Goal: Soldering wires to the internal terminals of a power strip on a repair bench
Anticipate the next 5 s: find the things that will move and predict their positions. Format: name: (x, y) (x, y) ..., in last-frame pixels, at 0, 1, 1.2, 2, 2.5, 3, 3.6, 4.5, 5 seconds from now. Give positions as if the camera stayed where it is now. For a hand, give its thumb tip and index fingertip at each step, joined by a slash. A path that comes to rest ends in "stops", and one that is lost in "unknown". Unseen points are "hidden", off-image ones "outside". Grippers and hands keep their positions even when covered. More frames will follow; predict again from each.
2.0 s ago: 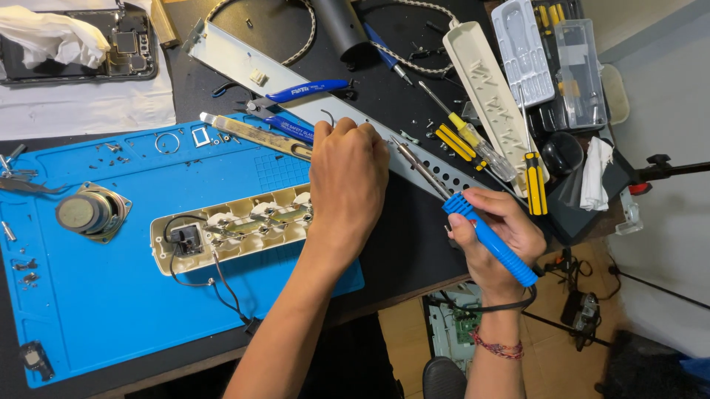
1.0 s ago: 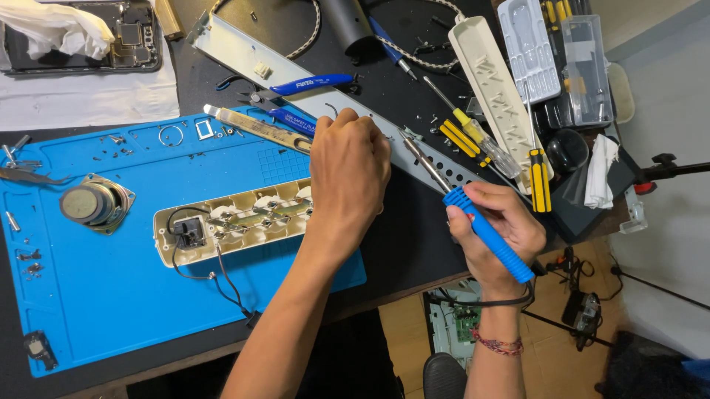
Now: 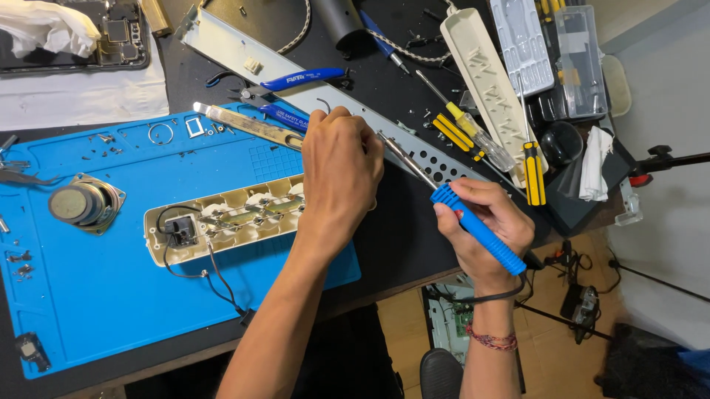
blue-handled soldering iron: (458, 209) (467, 210) (457, 209) (465, 210) (468, 209) (459, 208) (467, 208) (471, 204) (470, 201)
right hand: (434, 201)/(453, 189) (449, 200)/(465, 188) (435, 200)/(453, 190) (447, 196)/(462, 187) (452, 200)/(469, 188) (438, 199)/(456, 190) (450, 195)/(465, 186) (465, 190)/(469, 176) (468, 184)/(464, 173)

